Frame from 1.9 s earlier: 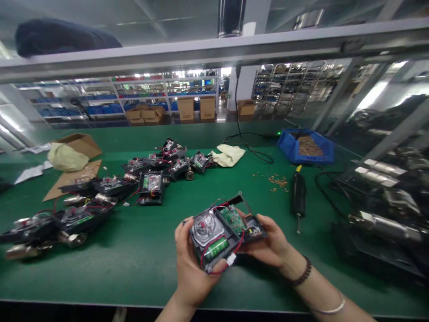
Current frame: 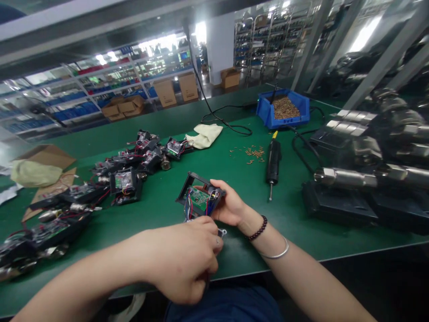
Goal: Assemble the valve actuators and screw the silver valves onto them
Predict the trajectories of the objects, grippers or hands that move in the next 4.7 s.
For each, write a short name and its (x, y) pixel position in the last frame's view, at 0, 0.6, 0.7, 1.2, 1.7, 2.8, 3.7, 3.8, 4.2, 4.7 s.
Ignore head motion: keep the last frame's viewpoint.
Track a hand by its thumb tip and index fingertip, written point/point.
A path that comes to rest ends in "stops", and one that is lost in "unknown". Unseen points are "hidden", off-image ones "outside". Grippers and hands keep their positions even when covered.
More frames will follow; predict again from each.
black valve actuator with silver valve: (202, 206) (201, 211) (202, 211) (205, 209) (207, 212) (204, 208) (194, 221) (192, 223) (189, 225) (192, 235)
left hand: (211, 288)/(203, 285) (230, 268)/(223, 270) (231, 267)/(225, 269) (215, 256)/(214, 251) (207, 212)/(225, 198) (213, 230)/(216, 235) (204, 239)/(209, 219) (206, 240)/(213, 219) (207, 237)/(214, 214) (206, 251)/(191, 218)
right hand: (208, 183)/(196, 189) (207, 181)/(195, 188) (207, 180)/(197, 188) (209, 178)/(201, 186) (208, 179)/(201, 188) (207, 181)/(202, 190) (208, 209)/(202, 196) (204, 217)/(199, 202) (201, 223)/(199, 204) (204, 245)/(194, 214)

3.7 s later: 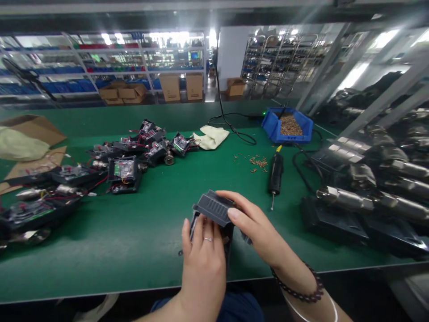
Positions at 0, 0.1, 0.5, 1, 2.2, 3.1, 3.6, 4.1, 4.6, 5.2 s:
black valve actuator with silver valve: (214, 219) (211, 221) (205, 223) (204, 234) (202, 246) (206, 242) (210, 232) (205, 253) (204, 280) (206, 284)
left hand: (214, 239)/(217, 219) (216, 240)/(222, 220) (219, 237)/(225, 215) (209, 251)/(194, 217) (184, 246)/(192, 233) (184, 225)/(194, 217) (193, 227)/(201, 214) (199, 248)/(203, 222) (197, 305)/(187, 243) (205, 320)/(197, 260)
right hand: (226, 209)/(215, 195) (221, 217)/(212, 201) (215, 223)/(210, 203) (212, 245)/(205, 213) (211, 271)/(202, 236) (212, 263)/(204, 225) (216, 247)/(207, 213) (217, 277)/(215, 224) (208, 306)/(228, 242) outside/(217, 259)

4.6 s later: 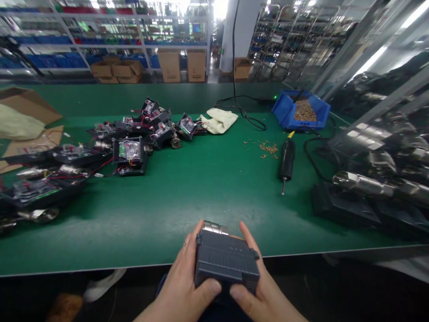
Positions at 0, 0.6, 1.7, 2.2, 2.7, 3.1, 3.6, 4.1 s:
black valve actuator with silver valve: (226, 258) (228, 261) (237, 205) (254, 188) (269, 175) stops
black valve actuator with silver valve: (130, 155) (130, 155) (130, 155) (128, 158) (167, 173) (178, 183) (191, 221) (206, 223)
left hand: (215, 279)/(199, 224) (224, 292)/(210, 240) (220, 235)/(230, 207) (112, 145)/(107, 142) (153, 188)/(155, 180) (171, 160)/(176, 169) (170, 197)/(188, 192) (176, 208)/(195, 199)
right hand: (228, 280)/(240, 224) (234, 295)/(232, 239) unknown

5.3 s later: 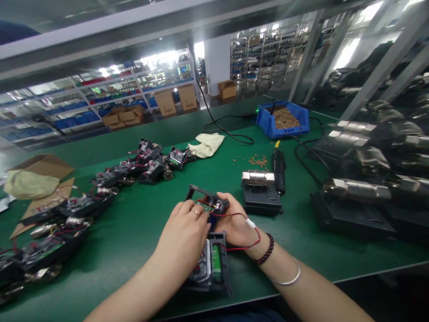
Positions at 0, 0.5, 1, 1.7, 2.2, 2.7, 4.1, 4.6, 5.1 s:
black valve actuator with silver valve: (208, 241) (209, 242) (210, 234) (209, 232) (210, 229) (208, 228) (208, 229) (208, 232) (212, 231)
left hand: (207, 222)/(209, 220) (210, 225)/(210, 223) (235, 243)/(233, 256) (194, 221)/(195, 217) (204, 252)/(226, 241) (216, 256)/(225, 246) (221, 274)/(228, 253) (222, 277)/(232, 268) (214, 257)/(193, 227)
right hand: (214, 193)/(200, 200) (214, 193)/(205, 202) (218, 195)/(209, 203) (219, 196)/(209, 199) (219, 197)/(209, 199) (219, 197)/(210, 200) (218, 200)/(209, 202) (218, 200)/(208, 203) (225, 199)/(214, 201)

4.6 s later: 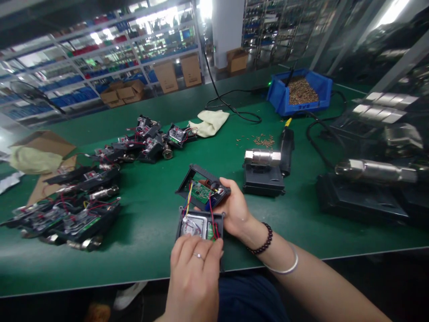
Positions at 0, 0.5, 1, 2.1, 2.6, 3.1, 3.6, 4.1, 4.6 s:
black valve actuator with silver valve: (202, 209) (206, 208) (196, 220) (188, 234) (179, 251) (191, 277) (193, 279) (196, 281) (196, 283)
left hand: (215, 250)/(226, 243) (209, 232)/(188, 204) (212, 230)/(210, 213) (202, 249)/(176, 216) (184, 232)/(195, 209) (199, 302)/(192, 245) (206, 310)/(197, 256) (208, 308)/(197, 258) (202, 300)/(196, 255)
right hand: (216, 179)/(205, 182) (223, 178)/(212, 180) (219, 212)/(205, 194) (212, 253)/(191, 223) (211, 271)/(185, 241) (209, 321)/(206, 256) (215, 321)/(209, 255) outside/(209, 253) outside/(207, 256)

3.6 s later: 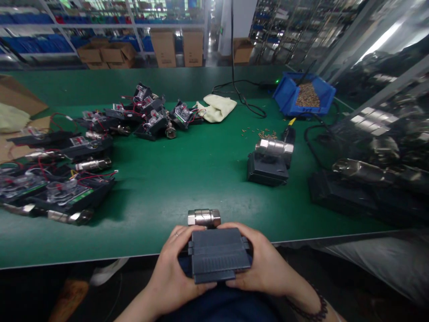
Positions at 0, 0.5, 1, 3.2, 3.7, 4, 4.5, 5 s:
black valve actuator with silver valve: (217, 250) (220, 250) (221, 253) hidden (238, 162) (245, 166) stops
left hand: (218, 278)/(205, 232) (219, 276)/(205, 234) (211, 270)/(205, 231) unknown
right hand: (225, 286)/(217, 232) (230, 289)/(217, 230) (228, 293)/(216, 232) (365, 185)/(388, 186) (348, 178)/(347, 174) unknown

